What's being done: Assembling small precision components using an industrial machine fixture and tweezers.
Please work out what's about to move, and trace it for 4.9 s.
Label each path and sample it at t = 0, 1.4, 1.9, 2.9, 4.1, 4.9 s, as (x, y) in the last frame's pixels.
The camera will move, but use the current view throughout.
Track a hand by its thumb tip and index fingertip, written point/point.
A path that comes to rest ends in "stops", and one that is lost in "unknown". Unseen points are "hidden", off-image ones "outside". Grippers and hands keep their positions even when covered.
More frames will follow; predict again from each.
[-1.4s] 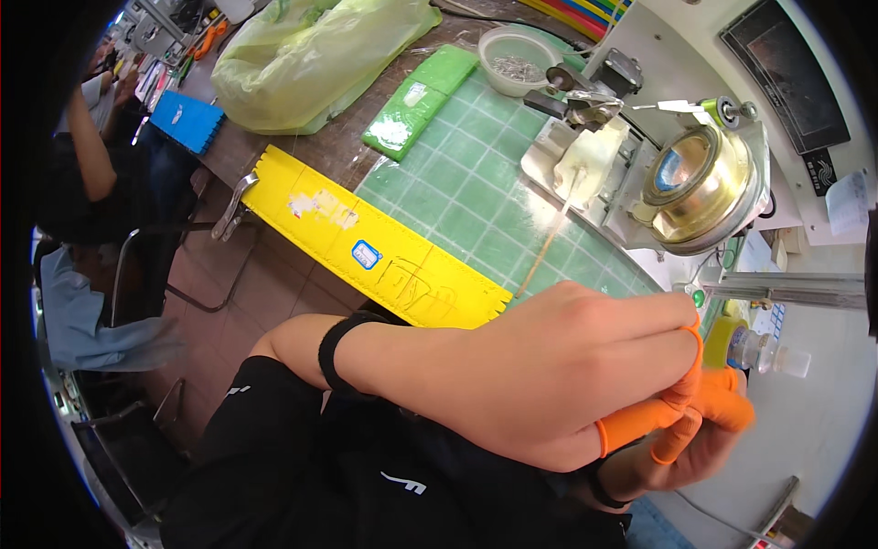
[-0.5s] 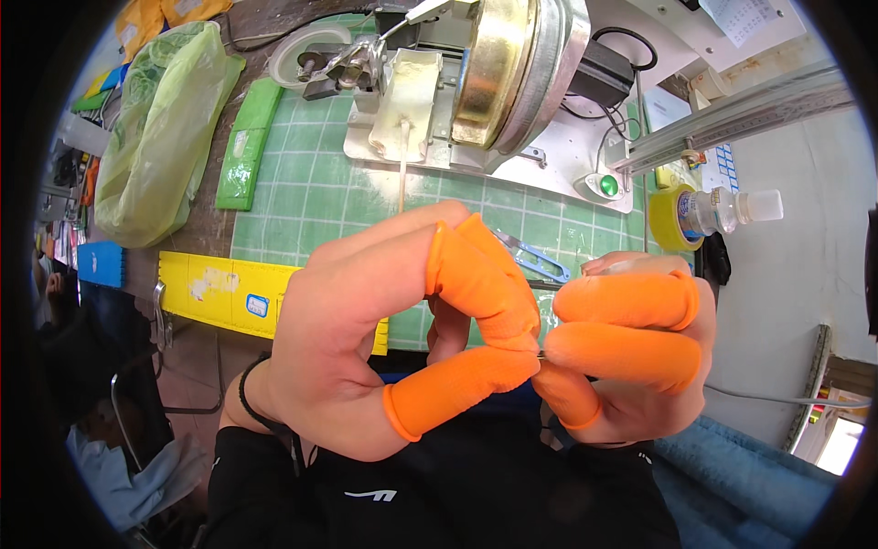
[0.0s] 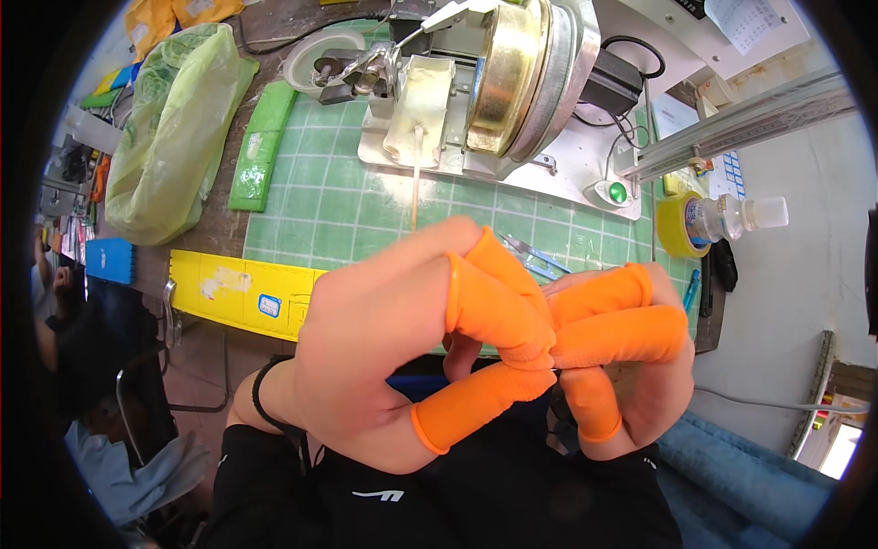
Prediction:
small metal hook with thin line: (554, 371) (554, 369) (569, 384) (518, 312) hidden hidden
left hand: (539, 387)/(517, 357) (535, 386)/(509, 348) (542, 389)/(545, 353) (480, 339)/(490, 288) (126, 448)/(120, 434) (221, 349)/(207, 330)
right hand: (535, 368)/(561, 338) (515, 380)/(564, 335) (529, 421)/(584, 354) (509, 316)/(541, 289) (415, 447)/(424, 388) (377, 368)/(322, 294)

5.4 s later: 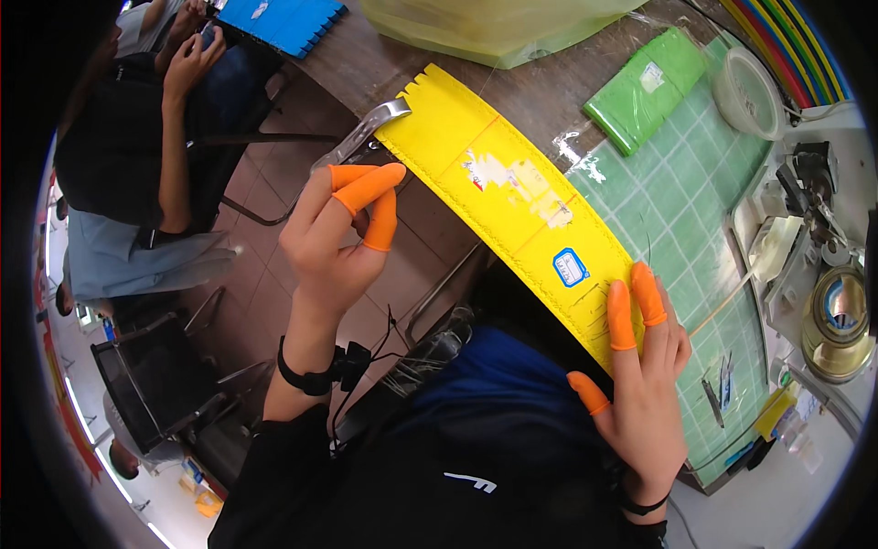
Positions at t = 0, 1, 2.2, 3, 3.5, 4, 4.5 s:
left hand: (385, 196)/(395, 169) (405, 184)/(404, 163) (388, 223)/(406, 220) (328, 189)/(306, 131) (305, 205)/(315, 197) (317, 289)/(310, 274) (181, 300)/(153, 280)
right hand: (586, 381)/(620, 284) (588, 377)/(617, 287) (602, 389)/(639, 328) (580, 438)/(590, 395) (576, 429)/(585, 385) (574, 423)/(581, 377) (587, 408)/(594, 360)

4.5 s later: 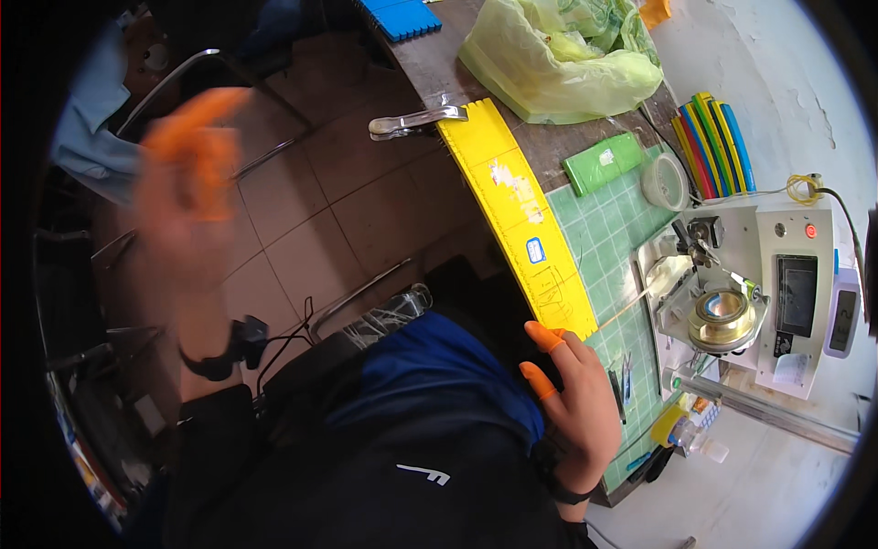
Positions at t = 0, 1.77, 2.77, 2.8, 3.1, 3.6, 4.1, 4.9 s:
left hand: (224, 147)/(212, 108) (645, 177)/(652, 171) (663, 170)/(667, 173) (663, 170)/(668, 173) (665, 171)/(670, 176) (657, 158)/(666, 164) (690, 249)/(715, 244) (705, 281)/(723, 272)
right hand: (529, 370)/(536, 328) (607, 365)/(618, 343) (602, 333)/(621, 303) (603, 333)/(622, 303) (605, 331)/(622, 302) (609, 331)/(630, 299) (655, 319)/(666, 297) (691, 291)/(706, 292)

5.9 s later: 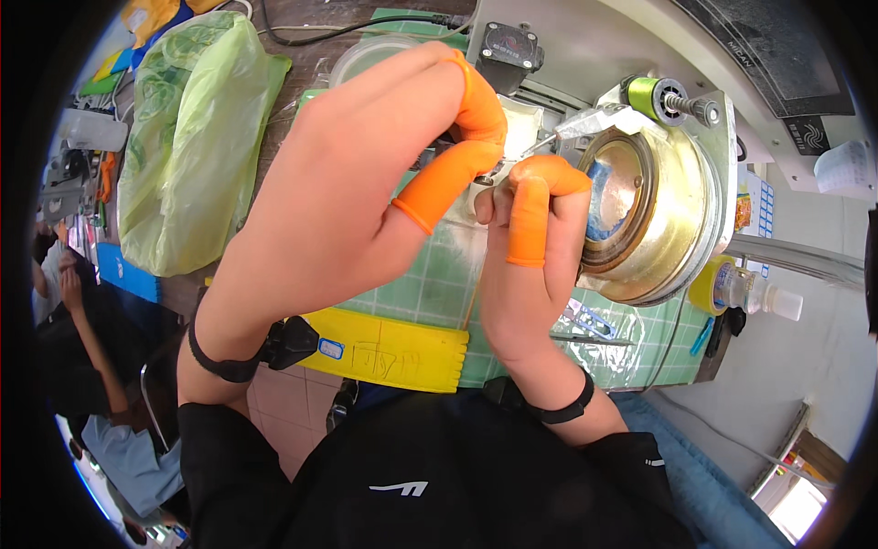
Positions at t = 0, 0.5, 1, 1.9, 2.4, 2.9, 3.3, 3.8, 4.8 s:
small metal hook: (497, 169) (514, 158) hidden hidden hidden hidden hidden hidden hidden
left hand: (450, 146)/(461, 134) (458, 160)/(477, 133) (441, 157)/(468, 130) (431, 193)/(462, 163) (432, 191)/(473, 160) (372, 211)/(378, 209) (381, 253)/(407, 191) (449, 378)/(496, 349) (540, 439)/(561, 411)
right hand: (524, 185)/(512, 172) (514, 180)/(508, 156) (506, 166)/(520, 158) (509, 171)/(512, 155) (542, 176)/(510, 163) (513, 401)/(504, 401) (522, 460)/(542, 427) (761, 417)/(770, 406) (816, 342)/(823, 333)

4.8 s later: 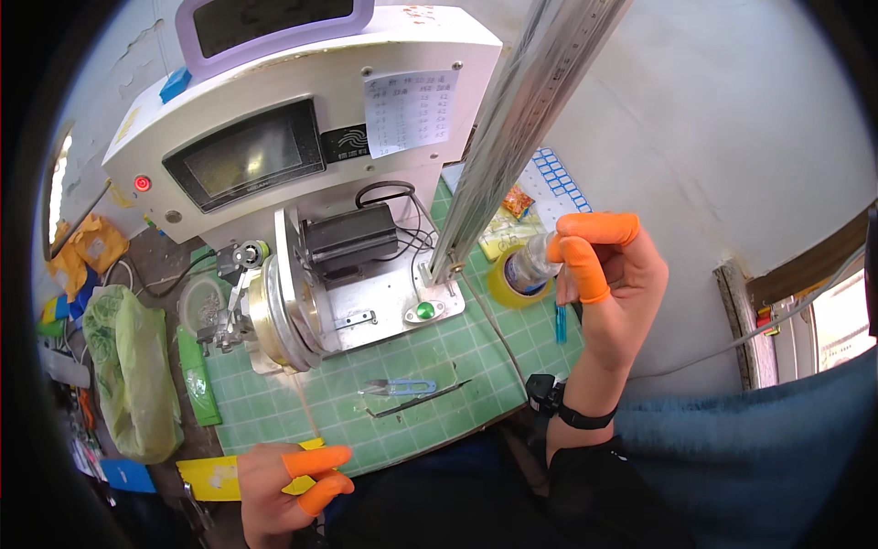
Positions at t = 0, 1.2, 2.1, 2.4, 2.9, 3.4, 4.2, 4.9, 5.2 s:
left hand: (350, 480)/(340, 454) (348, 480)/(340, 446) (363, 493)/(350, 432) (319, 439)/(310, 415) (175, 448)/(156, 419) (259, 316)/(258, 302) (190, 354)/(190, 337) (194, 362)/(189, 343) (186, 363)/(183, 339)
right hand: (566, 242)/(570, 225) (526, 214)/(540, 192) (365, 464)/(355, 443) (370, 519)/(344, 498) (392, 319)/(387, 303) (327, 298)/(329, 283) (377, 289)/(371, 276) (482, 264)/(479, 249) (495, 261)/(494, 247)

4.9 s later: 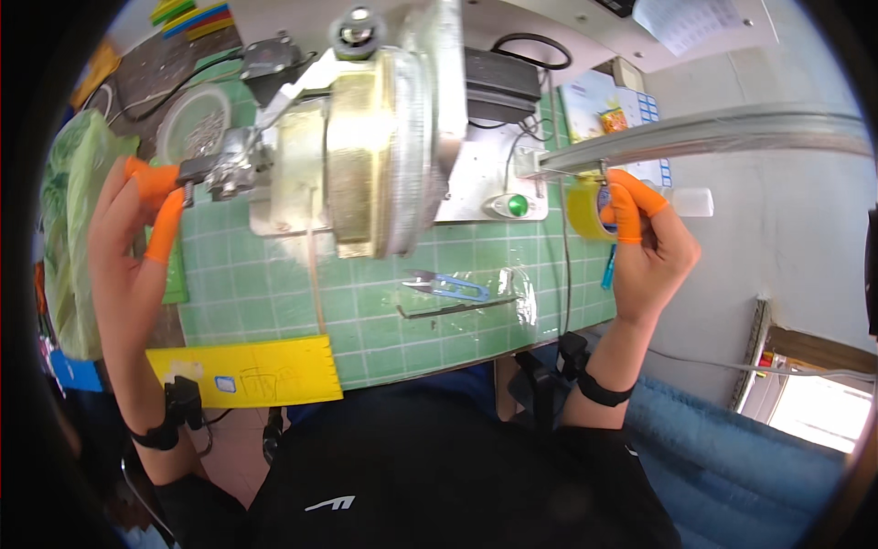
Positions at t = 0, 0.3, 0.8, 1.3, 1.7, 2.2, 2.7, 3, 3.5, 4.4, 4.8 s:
left hand: (165, 210)/(163, 180) (152, 212)/(156, 174) (159, 206)/(161, 177) (172, 192)/(175, 171) (137, 205)/(148, 193) (217, 68)/(274, 102) unknown
right hand: (615, 190)/(621, 174) (622, 192)/(629, 178) (625, 194)/(631, 181) (579, 197)/(582, 182) (609, 311)/(637, 240) (259, 273)/(282, 174) (287, 173)/(286, 154) (293, 136)/(291, 124) (291, 157)/(290, 148) (334, 149)/(333, 141) (335, 145)/(332, 144)

